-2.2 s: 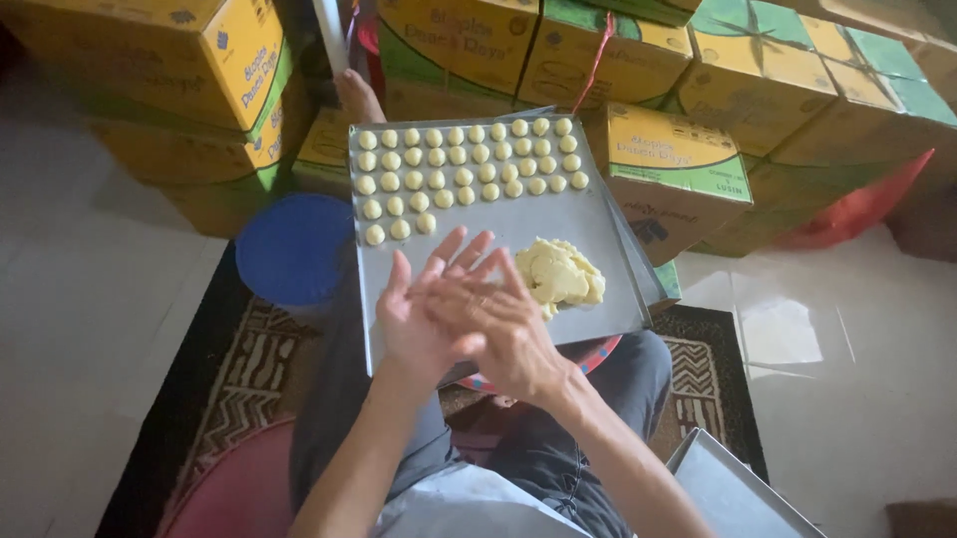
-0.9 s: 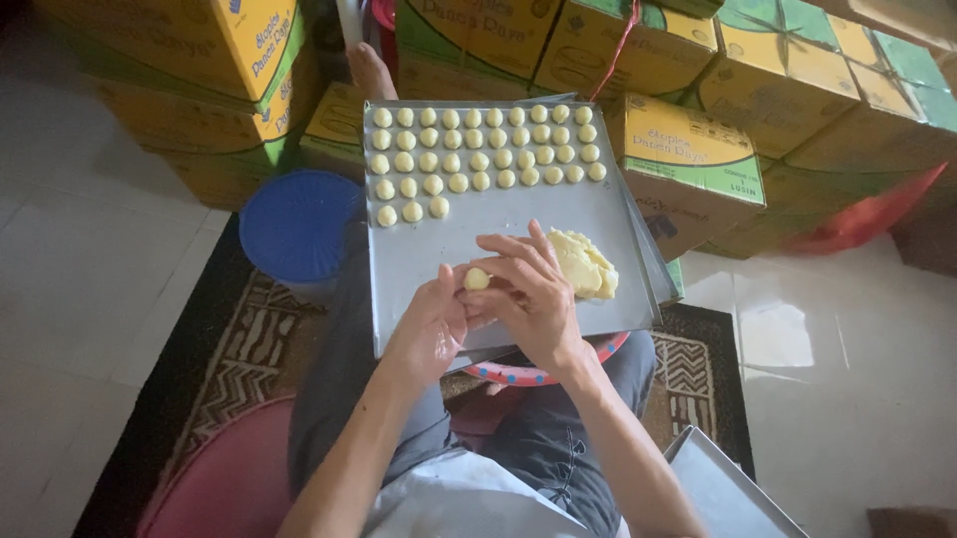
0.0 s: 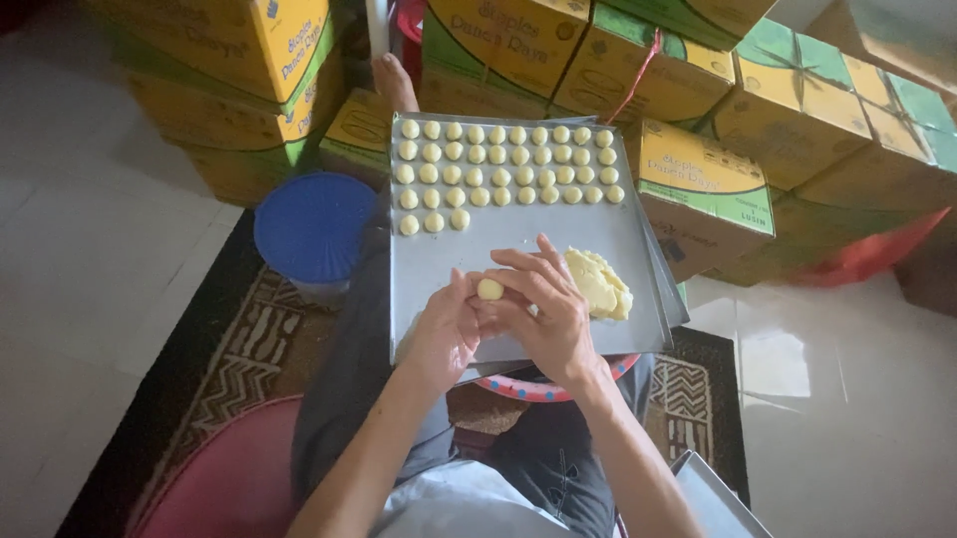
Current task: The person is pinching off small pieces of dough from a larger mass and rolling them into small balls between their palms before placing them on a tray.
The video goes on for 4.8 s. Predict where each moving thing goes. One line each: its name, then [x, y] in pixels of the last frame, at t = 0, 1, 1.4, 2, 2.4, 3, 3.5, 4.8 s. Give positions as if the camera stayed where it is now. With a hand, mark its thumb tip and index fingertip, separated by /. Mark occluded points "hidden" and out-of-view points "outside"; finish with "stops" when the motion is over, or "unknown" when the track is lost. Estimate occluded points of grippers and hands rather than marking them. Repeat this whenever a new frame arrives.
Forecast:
small yellow dough ball: [489, 288] [484, 217] stops
left hand: [458, 261]/[500, 290] [463, 287]/[490, 277] [466, 290]/[491, 278] [467, 285]/[492, 275] [466, 289]/[491, 277] [472, 290]/[493, 280] [499, 290]/[518, 280] [551, 311]/[541, 280]
right hand: [483, 303]/[488, 275] [487, 223]/[479, 202] [493, 224]/[475, 208] [535, 257]/[524, 250] [570, 296]/[561, 264] [604, 275]/[592, 257] [589, 281]/[585, 249] [546, 302]/[541, 270]

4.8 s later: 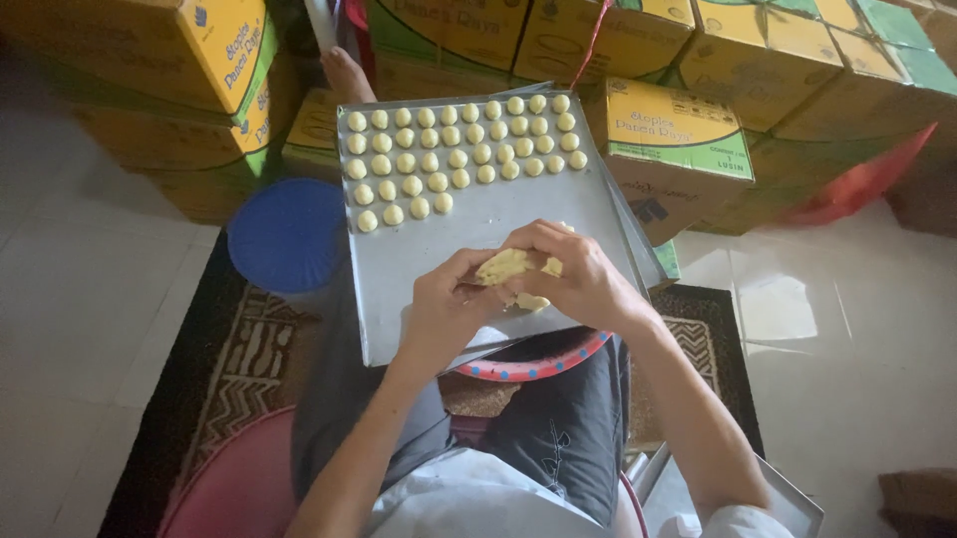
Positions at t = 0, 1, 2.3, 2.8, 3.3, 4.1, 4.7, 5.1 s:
small yellow dough ball: [501, 267] [563, 238] [502, 277] [506, 283] [500, 268] [505, 276] stops
left hand: [516, 291]/[504, 261] [555, 264]/[565, 241] [493, 263]/[496, 255] [498, 269]/[505, 261] [491, 263]/[491, 257] [501, 270]/[505, 259] [495, 265]/[507, 256] [503, 273]/[511, 266]
right hand: [511, 283]/[503, 250] [594, 234]/[595, 211] unknown

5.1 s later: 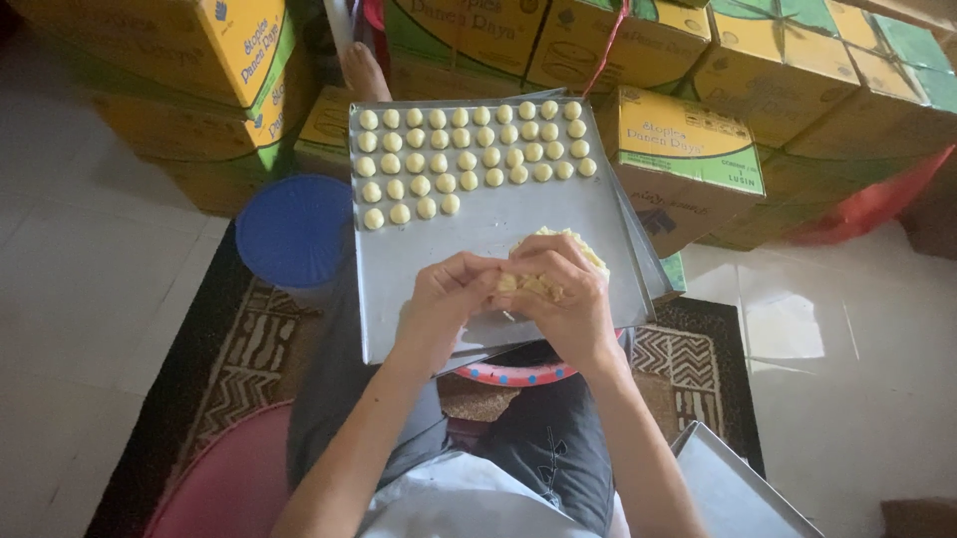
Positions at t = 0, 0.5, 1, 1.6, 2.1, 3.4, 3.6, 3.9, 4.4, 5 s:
small yellow dough ball: [508, 282] [502, 271] [495, 270] [491, 280] [490, 285] [471, 271] [475, 274] [490, 277] [484, 282] hidden
left hand: [503, 276]/[511, 269] [495, 272]/[507, 258] [495, 274]/[506, 257] [477, 270]/[489, 284] [481, 267]/[497, 272] [465, 270]/[479, 251] [466, 268]/[481, 251] [473, 272]/[488, 262] [477, 271]/[495, 261] [487, 275]/[500, 270]
right hand: [500, 287]/[502, 260] [496, 284]/[495, 263] [496, 282]/[495, 261] [487, 296]/[487, 260] [490, 289]/[486, 265] [510, 271]/[502, 253] [491, 282]/[489, 255] [481, 289]/[476, 274] [477, 295]/[484, 253] [486, 289]/[481, 268]

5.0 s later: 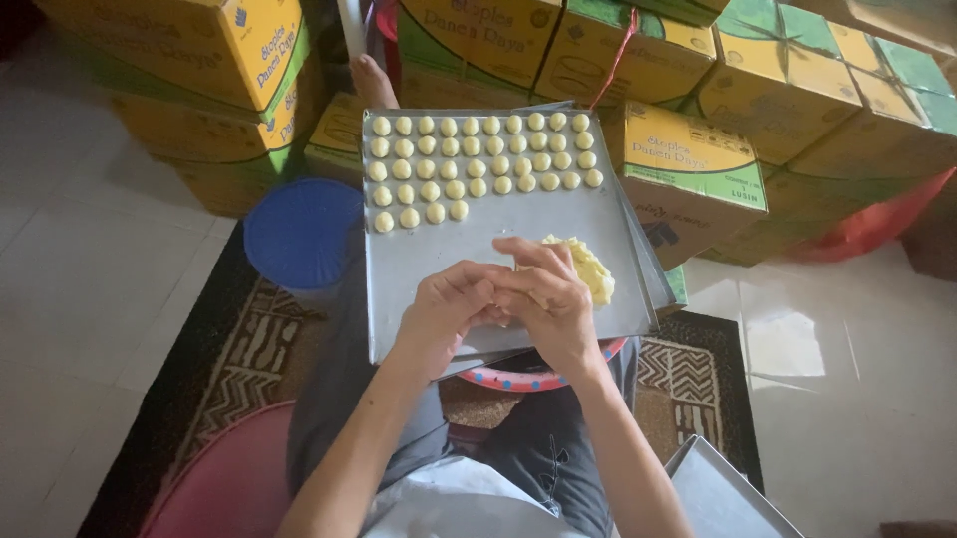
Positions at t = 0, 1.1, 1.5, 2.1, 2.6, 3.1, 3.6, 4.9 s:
small yellow dough ball: hidden hidden hidden hidden hidden hidden [453, 308] [492, 290]
left hand: [495, 280]/[508, 275] [405, 238]/[467, 211] [397, 227]/[472, 199] [417, 235]/[495, 213] [390, 233]/[467, 204] [403, 230]/[476, 208] [401, 229]/[469, 206] [479, 275]/[512, 277]
right hand: [494, 293]/[490, 272] [459, 364]/[422, 288] [468, 368]/[428, 290] [452, 363]/[431, 281] [459, 363]/[440, 295] [447, 395]/[417, 309] [492, 365]/[447, 311] [478, 308]/[484, 273]

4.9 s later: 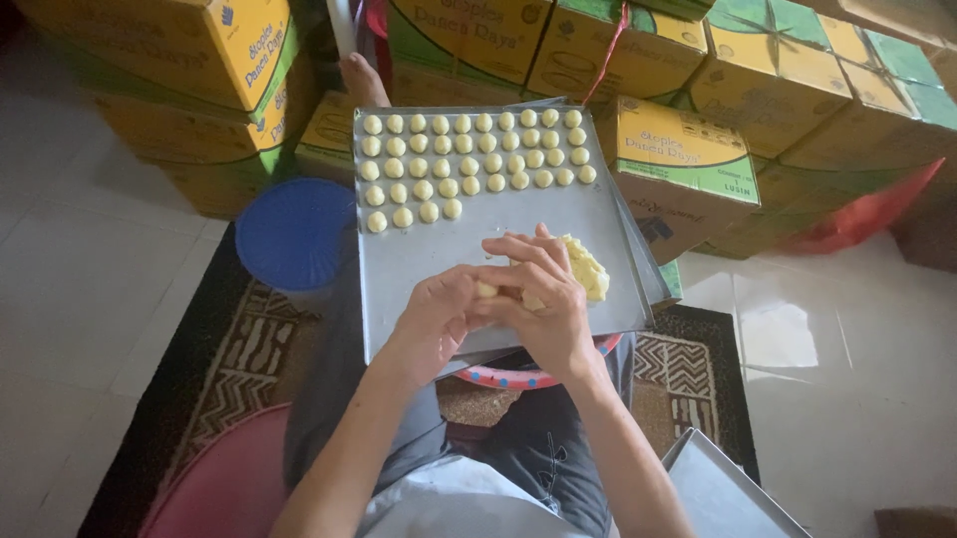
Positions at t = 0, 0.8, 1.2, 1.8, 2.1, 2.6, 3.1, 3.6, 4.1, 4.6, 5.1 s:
small yellow dough ball: [486, 288] hidden hidden hidden hidden hidden [456, 299] [476, 293] [463, 301] [456, 302] [450, 303]
left hand: [473, 274]/[506, 276] [410, 244]/[473, 222] [379, 238]/[458, 207] [376, 242]/[450, 211] [376, 240]/[450, 211] [384, 241]/[452, 218] [406, 252]/[478, 233] [439, 267]/[497, 279] [426, 252]/[493, 258] [374, 244]/[439, 219] [395, 248]/[463, 225]
right hand: [472, 307]/[478, 272] [443, 331]/[436, 287] [442, 364]/[410, 298] [433, 361]/[417, 293] [431, 372]/[419, 306] [462, 375]/[423, 311] [455, 316]/[447, 277] [457, 316]/[464, 277] [444, 318]/[448, 281] [444, 420]/[405, 346] [447, 321]/[438, 283]

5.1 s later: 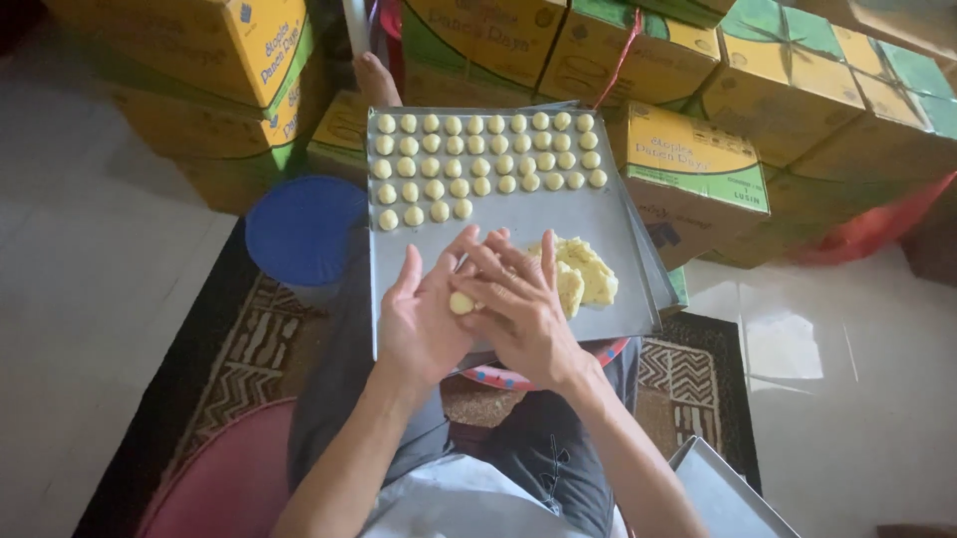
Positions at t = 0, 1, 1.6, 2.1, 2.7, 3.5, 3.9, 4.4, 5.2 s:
small yellow dough ball: [461, 302] [501, 209] [485, 207] stops
ragged piece of yellow dough: hidden [500, 302] [500, 302] [500, 302] [492, 291] [524, 281] [519, 278] [503, 278] [494, 282]
left hand: [407, 245]/[475, 224] [441, 290]/[463, 271] [427, 298]/[449, 278] [430, 297]/[451, 279] [472, 298]/[476, 268] [501, 297]/[502, 283] [507, 283]/[503, 269] [486, 278]/[497, 266] [479, 287]/[489, 262]
right hand: [457, 320]/[449, 281] [502, 223]/[499, 198] [492, 212]/[479, 196] [502, 248]/[495, 242] [494, 310]/[499, 285] [530, 282]/[536, 257] [511, 289]/[516, 249] [504, 285]/[503, 267] [495, 291]/[488, 267]

